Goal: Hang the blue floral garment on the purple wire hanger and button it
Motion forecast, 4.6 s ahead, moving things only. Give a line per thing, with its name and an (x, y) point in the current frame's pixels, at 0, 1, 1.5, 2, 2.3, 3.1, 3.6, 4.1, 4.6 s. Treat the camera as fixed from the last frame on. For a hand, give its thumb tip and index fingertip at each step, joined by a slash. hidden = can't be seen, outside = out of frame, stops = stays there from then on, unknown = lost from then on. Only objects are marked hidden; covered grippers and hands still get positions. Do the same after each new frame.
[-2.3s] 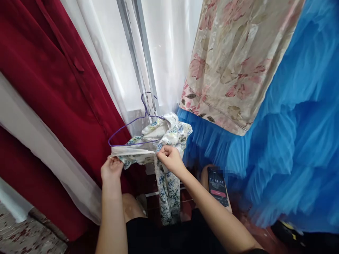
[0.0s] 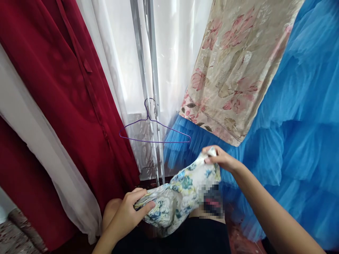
white and blue floral garment: (177, 198) (160, 172) (153, 161) (153, 170) (157, 176) (164, 159) (156, 170) (105, 220) (166, 172)
purple wire hanger: (152, 130) (152, 130) (152, 130) (152, 130) (152, 130) (147, 119) (119, 139) (111, 182) (168, 121)
left hand: (153, 200)/(149, 204) (123, 162)/(123, 163) (113, 130)/(118, 126) (126, 126)/(124, 134) (125, 134)/(125, 139) (125, 146)/(128, 144) (122, 139)/(126, 141) (143, 135)/(152, 145) (122, 158)/(138, 158)
right hand: (205, 162)/(206, 160) (168, 128)/(168, 131) (167, 130)/(165, 134) (186, 128)/(178, 137) (199, 139)/(199, 147) (191, 112)/(191, 117) (174, 139)/(170, 144) (171, 164)/(168, 163) (201, 133)/(197, 134)

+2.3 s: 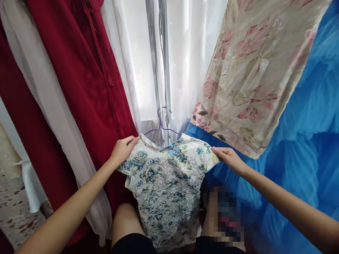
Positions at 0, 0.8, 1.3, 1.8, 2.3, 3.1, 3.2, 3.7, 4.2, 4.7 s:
white and blue floral garment: (167, 183) (174, 167) (167, 178) (119, 221) (177, 180) (172, 182) (171, 180) (173, 179) (175, 172) (168, 167)
purple wire hanger: (162, 134) (159, 128) (134, 145) (125, 185) (179, 129) (168, 140) (169, 139) (171, 136) stops
left hand: (139, 140)/(138, 144) (138, 151)/(141, 149) (136, 144)/(139, 146) (155, 142)/(164, 152) (135, 162)/(149, 163) (164, 201)/(161, 197) (167, 204)/(163, 198) (162, 205)/(153, 200) (181, 200)/(184, 204) (179, 190)/(181, 188)
right hand: (212, 148)/(212, 157) (203, 120)/(203, 125) (185, 148)/(182, 153) (182, 173)/(179, 172) (213, 143)/(209, 143) (198, 182)/(197, 185) (181, 191)/(181, 201) (182, 193)/(183, 207) (183, 181)/(180, 188) (177, 142)/(173, 146)

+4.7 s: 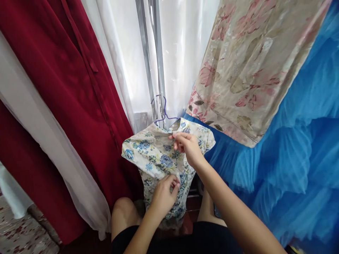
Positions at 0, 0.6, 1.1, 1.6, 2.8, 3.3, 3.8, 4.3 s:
white and blue floral garment: (165, 162) (172, 163) (180, 167) (199, 180) (185, 227) (162, 180) (180, 185) (188, 187)
left hand: (177, 184)/(180, 182) (135, 125)/(139, 127) (148, 174)/(148, 175) (178, 181)/(181, 183) (160, 228)/(152, 224) (129, 153)/(125, 153) (145, 173)/(142, 170) (173, 203)/(178, 202)
right hand: (173, 135)/(170, 140) (170, 147)/(170, 155) (193, 169)/(189, 173) (183, 176)/(171, 180) (199, 221)/(196, 215) (179, 142)/(177, 135) (180, 146)/(179, 147) (182, 148)/(181, 147)

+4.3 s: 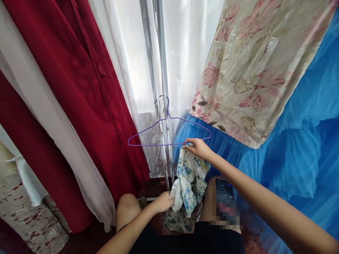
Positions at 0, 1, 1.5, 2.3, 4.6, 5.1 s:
white and blue floral garment: (188, 183) (162, 167) (160, 168) (164, 176) hidden hidden
left hand: (174, 199)/(179, 198) (127, 138)/(134, 137) (120, 142)/(124, 143) (141, 131)/(142, 125) unknown
right hand: (184, 146)/(183, 145) (181, 142)/(186, 149) (179, 143)/(182, 150) (187, 146)/(186, 139) (228, 230)/(194, 205) (204, 206)/(193, 215)

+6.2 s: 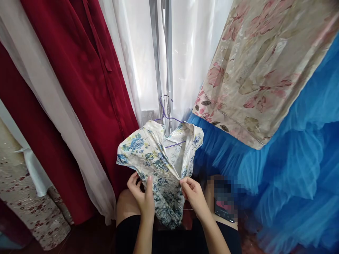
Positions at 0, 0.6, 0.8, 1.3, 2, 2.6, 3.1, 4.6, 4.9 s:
white and blue floral garment: (164, 169) (169, 164) (169, 166) (169, 167) (174, 167) (178, 199) (199, 205) (164, 165) (171, 159)
purple wire hanger: (167, 128) (167, 128) (167, 128) (167, 128) (167, 128) (167, 128) (167, 128) (167, 128) (159, 112)
left hand: (153, 177)/(141, 172) (178, 188)/(178, 191) (178, 192)/(180, 192) (167, 129)/(170, 130) (136, 159)/(136, 159) (174, 169)/(177, 168) (174, 209)/(173, 209) (133, 123)/(135, 128) (141, 123)/(139, 126)
right hand: (180, 178)/(183, 189) (170, 148)/(176, 159) (168, 126)/(170, 134) (170, 129)/(173, 136) (172, 156)/(175, 163) (175, 183)/(169, 186) (214, 186)/(216, 186) (195, 132)/(201, 134) (198, 108)/(198, 113)

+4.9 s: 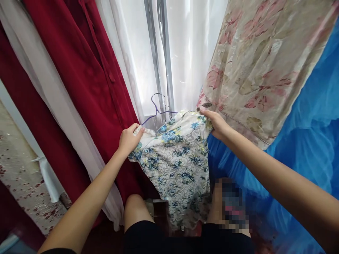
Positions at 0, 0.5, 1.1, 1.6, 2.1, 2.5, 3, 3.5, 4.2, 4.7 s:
white and blue floral garment: (175, 162) (126, 210) (177, 170) (178, 178) (175, 172) (181, 161) (176, 165) (178, 170) (179, 157) (195, 162)
purple wire hanger: (160, 119) (126, 165) (174, 122) (174, 133) stops
left hand: (144, 129)/(142, 131) (149, 128)/(152, 142) (137, 156)/(145, 152) (157, 181)/(154, 176) (160, 187)/(147, 182) (188, 184)/(187, 182) (183, 192)/(187, 193) (177, 134)/(180, 129) (134, 141)/(135, 143) (163, 152)/(165, 154)
right hand: (198, 112)/(199, 116) (175, 151)/(173, 147) (215, 127)/(212, 132) (225, 155)/(234, 152) (184, 175)/(184, 188) (185, 180)/(184, 192) (179, 129)/(177, 135) (181, 132)/(179, 141) (177, 158)/(178, 167) (198, 165)/(197, 167)

